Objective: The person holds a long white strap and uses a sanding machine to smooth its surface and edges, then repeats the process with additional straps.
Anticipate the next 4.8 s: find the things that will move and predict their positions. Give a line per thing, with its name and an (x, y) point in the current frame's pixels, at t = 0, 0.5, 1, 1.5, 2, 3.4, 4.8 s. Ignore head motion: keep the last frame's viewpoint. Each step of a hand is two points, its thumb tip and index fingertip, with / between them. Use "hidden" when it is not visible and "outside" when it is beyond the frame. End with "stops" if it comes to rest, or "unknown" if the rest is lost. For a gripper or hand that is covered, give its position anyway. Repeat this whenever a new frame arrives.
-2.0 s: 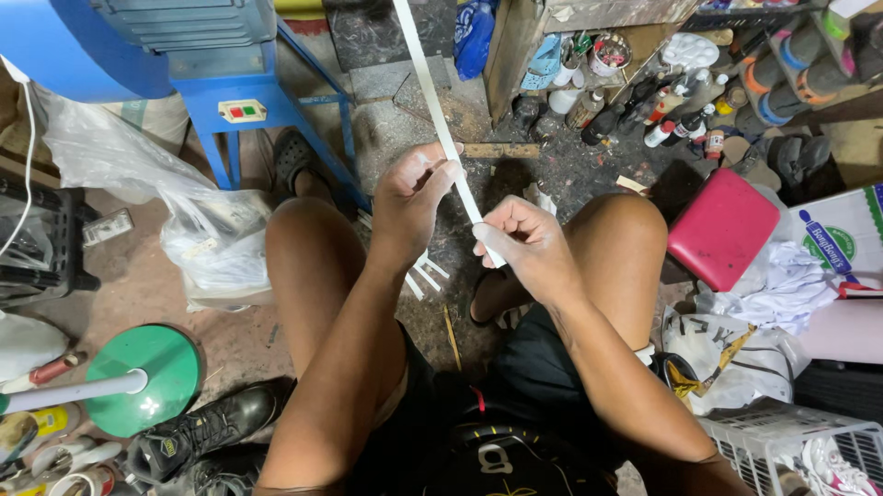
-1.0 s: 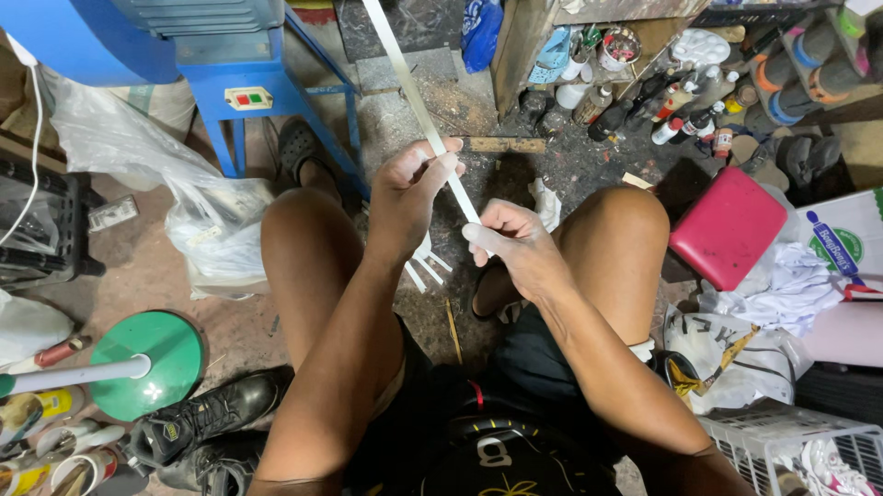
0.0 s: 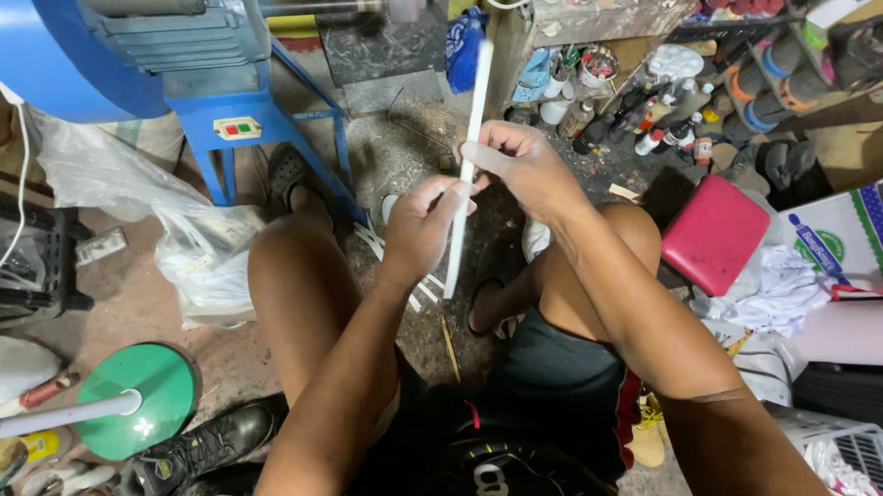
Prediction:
long white strap: (468, 168) (439, 140) (445, 99) (440, 65) (437, 52) (435, 51) (431, 66)
left hand: (459, 188)/(473, 187) (422, 117)/(422, 118) (391, 60)/(405, 65) (429, 52)/(430, 59) (392, 33)/(433, 27) stops
right hand: (469, 145)/(462, 155) (442, 153)/(454, 144) (450, 103)/(442, 118) (442, 71)/(436, 80) (437, 40)/(427, 50) (428, 39)/(423, 47) (427, 75)/(422, 83)

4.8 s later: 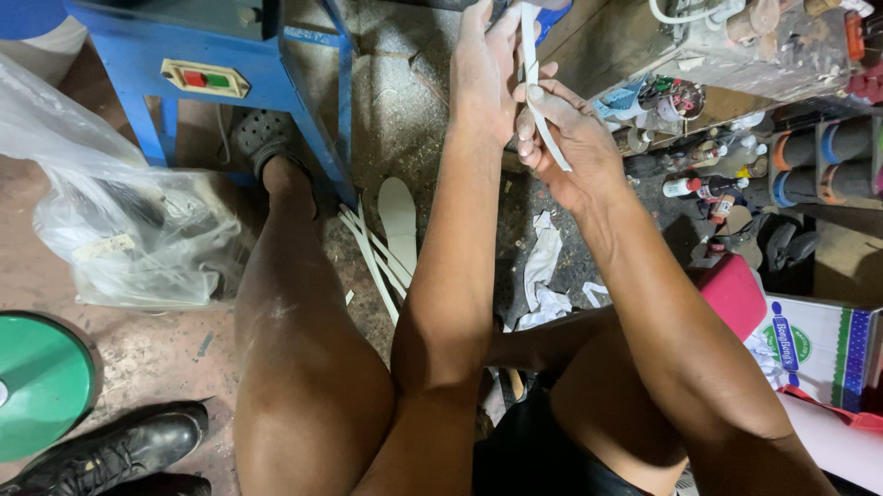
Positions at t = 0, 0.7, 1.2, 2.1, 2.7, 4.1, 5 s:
long white strap: (531, 69) (529, 83) (532, 91) (541, 95) (535, 27) (547, 11) (539, 24)
left hand: (479, 0)/outside outside (464, 0)/outside (540, 50)/(543, 69) (535, 36)/(531, 47) outside/(530, 30) outside/(524, 37)
right hand: (534, 89)/(521, 96) (537, 123)/(523, 128) (541, 148)/(529, 153) (547, 106)/(532, 115) (551, 73)/(530, 87) (549, 19)/(537, 37) (546, 41)/(535, 61)

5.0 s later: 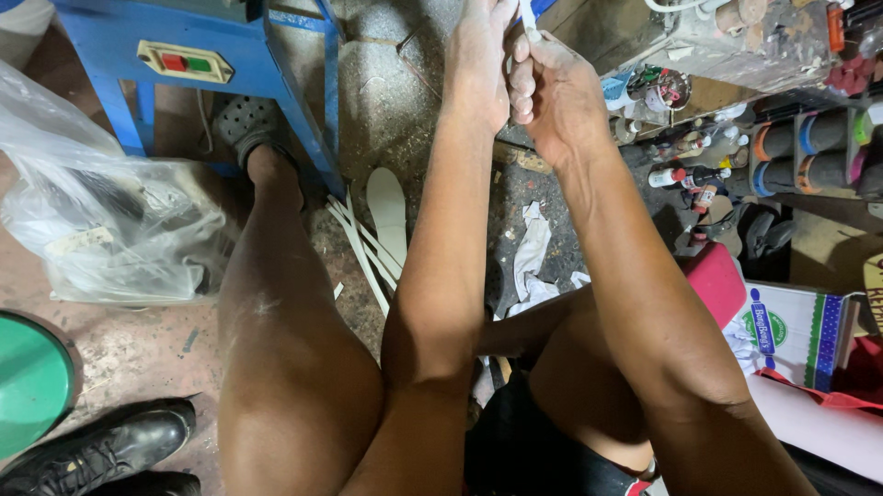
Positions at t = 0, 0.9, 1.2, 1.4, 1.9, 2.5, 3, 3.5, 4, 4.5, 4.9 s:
long white strap: (527, 17) (526, 34) (527, 38) (525, 44) (530, 44) (534, 48) (530, 61) (525, 77) (514, 86) (505, 58) (518, 43)
left hand: outside/(512, 29) outside/(522, 18) outside/(520, 7) outside outside/(500, 12) outside/(510, 13) outside/(508, 6) outside outside/(499, 1) (522, 82)/(518, 59) (530, 72)/(529, 50)
right hand: (534, 34)/(523, 55) (531, 65)/(520, 86) (536, 73)/(525, 98) (536, 85)/(522, 109) (540, 76)/(525, 98) (544, 72)/(528, 94) (540, 105)/(527, 125) (535, 143)/(526, 165) (531, 184)/(523, 204) (546, 173)/(535, 191) (541, 131)/(528, 142)

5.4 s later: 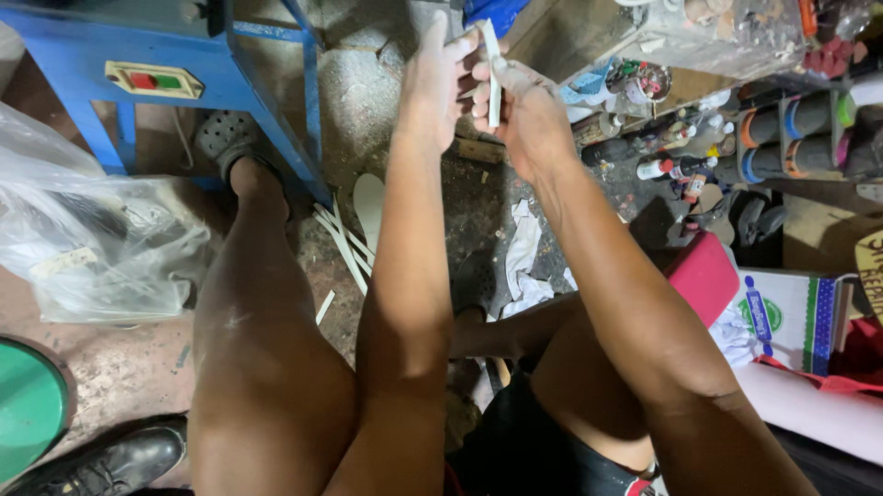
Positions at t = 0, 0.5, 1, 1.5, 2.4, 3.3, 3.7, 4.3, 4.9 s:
long white strap: (490, 39) (466, 38) (481, 111) (484, 62) (498, 69) (488, 67) (485, 65) (487, 54) (481, 64)
left hand: (443, 15)/(497, 42) (456, 17)/(466, 24) (485, 91)/(488, 85) (452, 22)/(470, 38) outside/(468, 34) outside/(468, 19) outside/(458, 5) (447, 11)/outside (459, 22)/(465, 42)
right hand: (499, 62)/(479, 75) (481, 56)/(473, 68) (500, 74)/(504, 82) (489, 75)/(477, 90) (488, 22)/(473, 38) (485, 57)/(474, 74) (485, 72)/(476, 91) (491, 67)/(480, 84) (484, 85)/(472, 101)

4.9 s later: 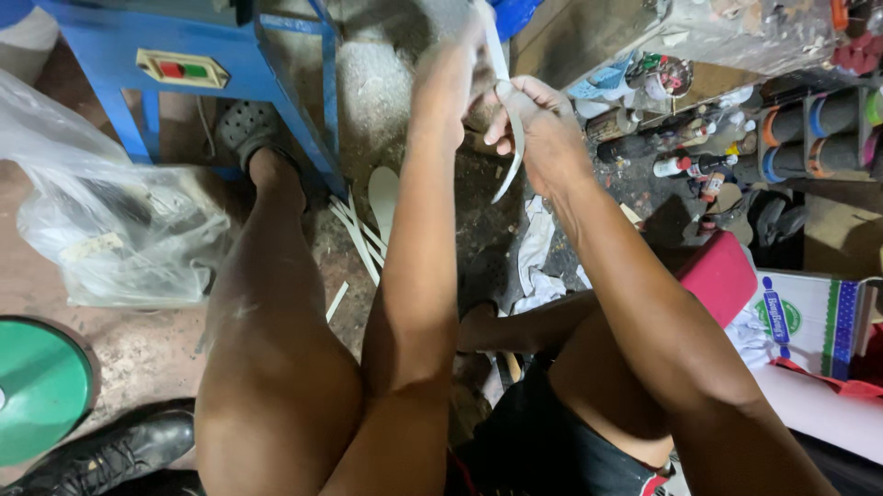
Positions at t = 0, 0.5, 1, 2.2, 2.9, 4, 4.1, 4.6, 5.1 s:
long white strap: (498, 62) (501, 56) (489, 33) (484, 13) (506, 15) (513, 40) (515, 44) (514, 59) (525, 69)
left hand: (477, 20)/(482, 39) (454, 23)/(468, 39) (464, 20)/(471, 39) outside/(498, 13) outside/(486, 26) outside/(490, 31) outside/(490, 17) outside/(488, 7) outside/(479, 2)
right hand: (501, 83)/(488, 99) (513, 83)/(499, 99) (521, 72)/(504, 93) outside/(499, 13) (512, 19)/(496, 33) (522, 64)/(502, 78) (525, 71)/(507, 86) (530, 105)/(512, 118) (543, 121)/(524, 132)

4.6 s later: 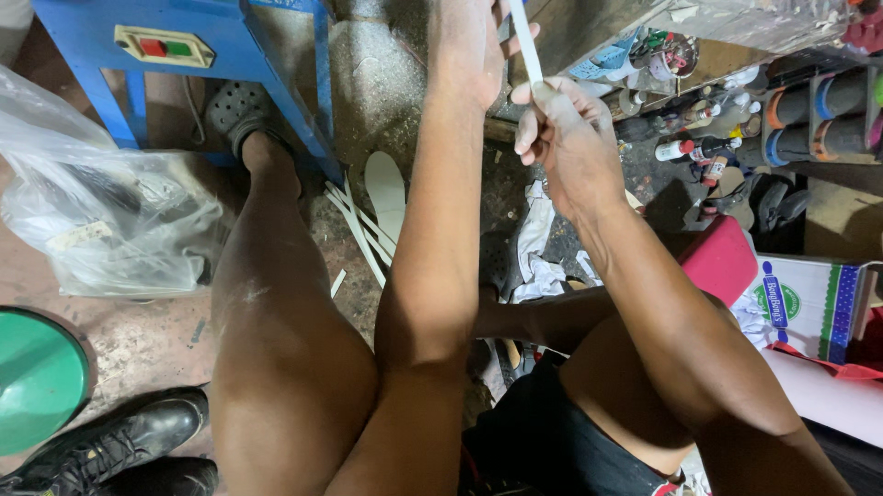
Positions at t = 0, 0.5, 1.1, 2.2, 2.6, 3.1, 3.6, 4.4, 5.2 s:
long white strap: (526, 39) (536, 49) (529, 47) (509, 94) (514, 34) (518, 32) (520, 40) (518, 60) (519, 71)
left hand: outside outside outside (533, 58)/(527, 52) outside/(506, 9) outside outside/(499, 0) outside/(494, 22) outside/(503, 19)
right hand: (542, 86)/(523, 100) (554, 104)/(535, 115) (545, 93)/(527, 104) (554, 42)/(549, 55) (514, 47)/(502, 63) outside outside (518, 20)/(501, 35) (514, 42)/(497, 59)

